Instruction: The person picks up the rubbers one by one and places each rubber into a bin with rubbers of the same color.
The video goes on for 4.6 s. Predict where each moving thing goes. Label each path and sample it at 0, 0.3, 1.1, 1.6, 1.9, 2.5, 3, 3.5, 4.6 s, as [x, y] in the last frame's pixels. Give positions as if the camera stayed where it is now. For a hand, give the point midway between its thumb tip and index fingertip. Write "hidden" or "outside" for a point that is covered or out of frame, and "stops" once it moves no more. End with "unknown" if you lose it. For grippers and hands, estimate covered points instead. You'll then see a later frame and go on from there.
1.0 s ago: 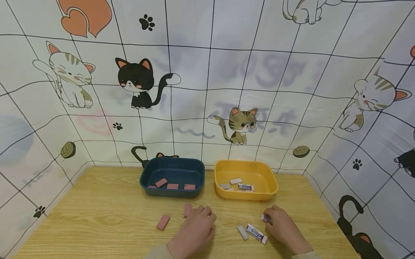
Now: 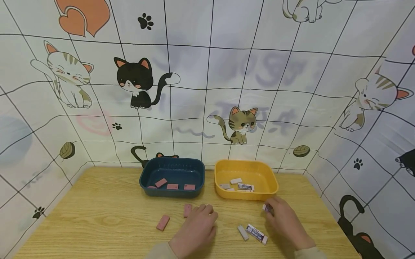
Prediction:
small white rubber with purple sleeve: [267, 208] [266, 202] [265, 192] [261, 185] [260, 181] [260, 183] hidden hidden [261, 186]
left hand: [217, 225] [218, 225] [221, 225] [221, 226] [221, 226] [226, 225] [226, 225] [223, 227] [203, 219]
right hand: [268, 210] [269, 203] [267, 193] [263, 187] [262, 184] [262, 185] [261, 184] [260, 184] [245, 192]

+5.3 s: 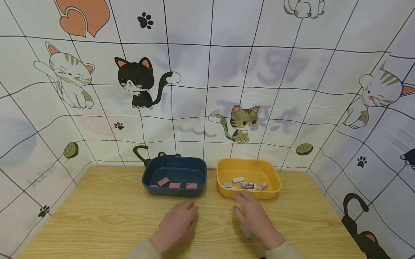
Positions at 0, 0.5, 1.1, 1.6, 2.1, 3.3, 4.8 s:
pink rubber: hidden hidden hidden hidden hidden [189, 213] [181, 184]
left hand: [198, 216] [196, 217] [195, 215] [195, 215] [193, 214] [191, 215] [182, 187]
right hand: [235, 203] [229, 211] [224, 215] [221, 217] [218, 219] [214, 218] [211, 212]

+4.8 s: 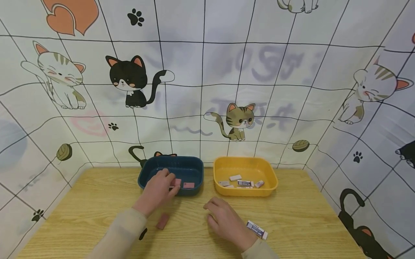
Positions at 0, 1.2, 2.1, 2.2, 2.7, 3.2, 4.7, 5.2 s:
left hand: [178, 186] [180, 178] [181, 177] [181, 177] [179, 173] [181, 172] [193, 185] [197, 192]
right hand: [208, 211] [208, 207] [207, 208] [207, 208] [208, 208] [208, 207] [228, 202] [234, 204]

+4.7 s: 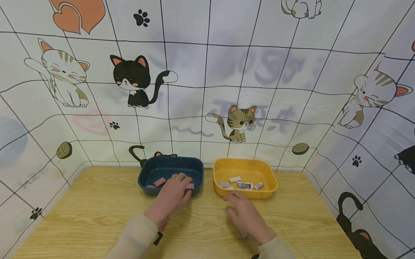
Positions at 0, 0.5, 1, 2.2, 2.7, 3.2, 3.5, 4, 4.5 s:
long white rubber with blue printed sleeve: [257, 231] [257, 231] [257, 231] [253, 229] [253, 229] [253, 226] [251, 219] [246, 205] [243, 193]
left hand: [193, 185] [197, 192] [201, 201] [213, 216] [216, 219] [218, 221] stops
right hand: [228, 203] [234, 205] [243, 209] [253, 227] [253, 230] [253, 226] [251, 218] [246, 203] [241, 191]

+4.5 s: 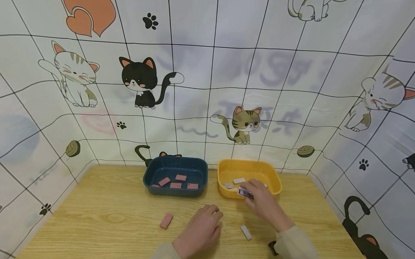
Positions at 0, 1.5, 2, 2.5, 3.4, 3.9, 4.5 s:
long white rubber with blue printed sleeve: [247, 194] [232, 176] [228, 176] [223, 178] [228, 179] stops
left hand: [223, 223] [222, 216] [222, 212] [219, 211] [209, 210] [201, 208] [192, 208]
right hand: [246, 192] [232, 177] [229, 178] [226, 180] [236, 173] [238, 181] [237, 188]

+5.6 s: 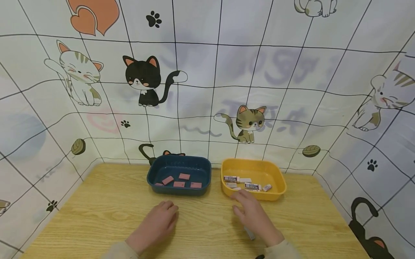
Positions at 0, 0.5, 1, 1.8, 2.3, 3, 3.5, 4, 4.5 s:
pink rubber: [170, 219] [170, 219] [170, 219] [170, 220] [170, 221] [171, 206] [183, 194] [191, 186] [196, 182]
left hand: [180, 215] [176, 219] [174, 221] [172, 223] [174, 222] [175, 210] [186, 196] [193, 190] [197, 184]
right hand: [233, 203] [230, 210] [227, 216] [225, 220] [224, 221] [223, 219] [224, 217] [221, 210] [222, 206]

